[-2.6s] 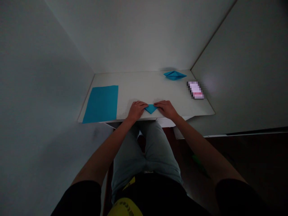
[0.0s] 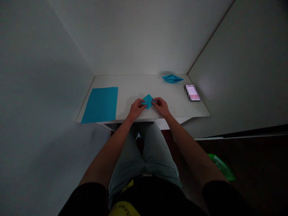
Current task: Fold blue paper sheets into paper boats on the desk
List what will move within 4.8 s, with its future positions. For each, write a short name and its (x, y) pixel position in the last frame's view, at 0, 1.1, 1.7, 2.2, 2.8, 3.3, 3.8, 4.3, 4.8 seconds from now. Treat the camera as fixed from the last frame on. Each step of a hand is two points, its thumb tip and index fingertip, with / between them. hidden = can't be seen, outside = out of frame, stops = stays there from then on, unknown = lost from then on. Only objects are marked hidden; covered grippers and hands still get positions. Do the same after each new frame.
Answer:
blue folded paper boat: (148, 101) (147, 100) (147, 100) (146, 101) (153, 103) (167, 88) (173, 84) stops
blue paper sheet: (101, 104) (101, 104) (101, 104) (101, 104) (101, 104) (101, 104) (101, 104) (101, 103) (130, 105)
left hand: (147, 105)/(144, 101) (140, 97)/(140, 102) (145, 101)/(142, 100) (133, 94)/(139, 103) (141, 97)/(142, 103) (144, 99)/(143, 102) (144, 100)/(145, 104) (116, 107)/(115, 106) (138, 125)/(135, 112)
right hand: (152, 103)/(152, 100) (155, 98)/(156, 100) (154, 99)/(157, 99) (159, 96)/(157, 105) (162, 105)/(161, 100) (177, 94)/(174, 92) (182, 88)/(178, 84) (161, 104)/(160, 101) (157, 105)/(155, 102)

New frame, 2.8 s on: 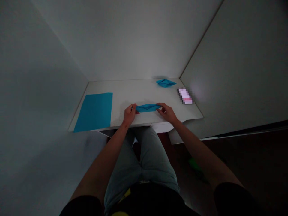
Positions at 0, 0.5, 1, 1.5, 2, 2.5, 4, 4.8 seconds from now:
blue folded paper boat: (148, 108) (161, 93) (167, 88) stops
blue paper sheet: (95, 111) (95, 111) (95, 111) (95, 110) (125, 111) (145, 113) (141, 103) (142, 110)
left hand: (136, 102)/(138, 108) (139, 104)/(139, 107) (139, 106)/(140, 109) (111, 114)/(110, 112) (134, 130)/(130, 117) (135, 126)/(133, 112) (129, 109)/(127, 105) (139, 112)/(143, 108)
right hand: (157, 110)/(156, 104) (171, 98)/(168, 96) (175, 92)/(172, 88) (156, 108)/(155, 105) (153, 109)/(151, 106) (153, 124)/(149, 112) (153, 107)/(155, 98) (147, 125)/(146, 117)

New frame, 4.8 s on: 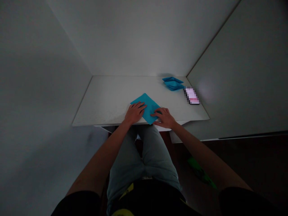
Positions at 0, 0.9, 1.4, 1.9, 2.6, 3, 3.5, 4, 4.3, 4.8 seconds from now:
blue paper sheet: (147, 108) (150, 107) (149, 108) (149, 109) (144, 110) (144, 113) (145, 114) (141, 115) (144, 111) (145, 114)
left hand: (144, 110)/(147, 106) (148, 120)/(148, 110) (144, 112)/(141, 105) (142, 114)/(144, 110) (135, 106)/(132, 102) (135, 112)/(136, 106) (141, 118)/(141, 107) (143, 120)/(142, 107) (142, 123)/(143, 110) (141, 122)/(142, 114)
right hand: (151, 123)/(151, 115) (153, 111)/(152, 104) (152, 113)/(151, 107) (153, 111)/(155, 102) (157, 108)/(154, 104) (152, 112)/(154, 104) (149, 113)/(154, 103) (143, 127)/(141, 114) (146, 124)/(145, 108) (153, 121)/(150, 113)

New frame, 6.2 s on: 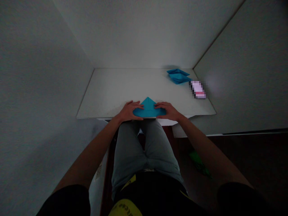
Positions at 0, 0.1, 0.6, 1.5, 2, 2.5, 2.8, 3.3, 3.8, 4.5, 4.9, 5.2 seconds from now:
blue paper sheet: (148, 109) (149, 108) (149, 108) (145, 109) (145, 111) (154, 106) (148, 102) (148, 108) (150, 104) stops
left hand: (143, 119)/(144, 109) (142, 118)/(143, 109) (142, 112)/(143, 108) (146, 119)/(147, 108) (144, 118)/(149, 111) (149, 109)/(150, 108) (150, 98)/(149, 98) (147, 105)/(150, 103) (146, 105)/(143, 103) (141, 109)/(141, 104) (142, 112)/(143, 105) (142, 112)/(143, 105)
right hand: (156, 118)/(154, 109) (156, 116)/(154, 109) (158, 108)/(155, 105) (156, 114)/(153, 107) (156, 111)/(154, 106) (166, 102)/(159, 101) (164, 103)/(159, 100) (154, 111)/(152, 105) (154, 109)/(152, 103) (154, 103)/(162, 97) (155, 104)/(161, 99) (156, 104)/(163, 96)

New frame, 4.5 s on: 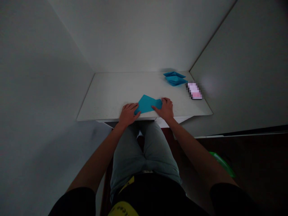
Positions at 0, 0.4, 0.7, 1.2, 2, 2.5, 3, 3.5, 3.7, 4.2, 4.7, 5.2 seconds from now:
blue paper sheet: (146, 105) (146, 105) (147, 105) (148, 109) (147, 109) (150, 108) (149, 109) (149, 118) (150, 118) (150, 117) (148, 104) (150, 99)
left hand: (139, 111)/(140, 106) (140, 114)/(141, 107) (140, 113)/(141, 106) (140, 118)/(142, 110) (139, 116)/(144, 111) (138, 108)/(139, 106) (138, 106)/(138, 106) (135, 118)/(139, 116) (137, 116)/(139, 115) (138, 115)/(137, 113) (135, 103)/(133, 103) (145, 113)/(145, 110)
right hand: (152, 105)/(160, 99) (153, 106)/(159, 101) (154, 106)/(160, 98) (157, 116)/(157, 109) (157, 116)/(152, 111) (162, 106)/(161, 104) (158, 105)/(156, 104) (162, 117)/(158, 114) (162, 114)/(158, 113) (160, 113)/(160, 111) (161, 104)/(162, 100) (148, 102)/(149, 102)

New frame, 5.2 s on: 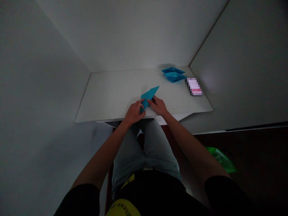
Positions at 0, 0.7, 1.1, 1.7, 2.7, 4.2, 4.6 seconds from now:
blue paper sheet: (148, 97) (144, 96) (145, 96) (145, 100) (141, 105) (146, 114) (147, 104)
left hand: (144, 111)/(144, 109) (145, 105)/(145, 100) (145, 105)/(145, 100) (141, 101)/(138, 95) (134, 109)/(137, 106) (139, 116)/(144, 112) (141, 102)/(142, 102)
right hand: (146, 100)/(148, 101) (145, 102)/(144, 94) (145, 102)/(145, 94) (148, 103)/(148, 95) (149, 103)/(146, 101) (150, 115)/(147, 111) (153, 102)/(151, 101)

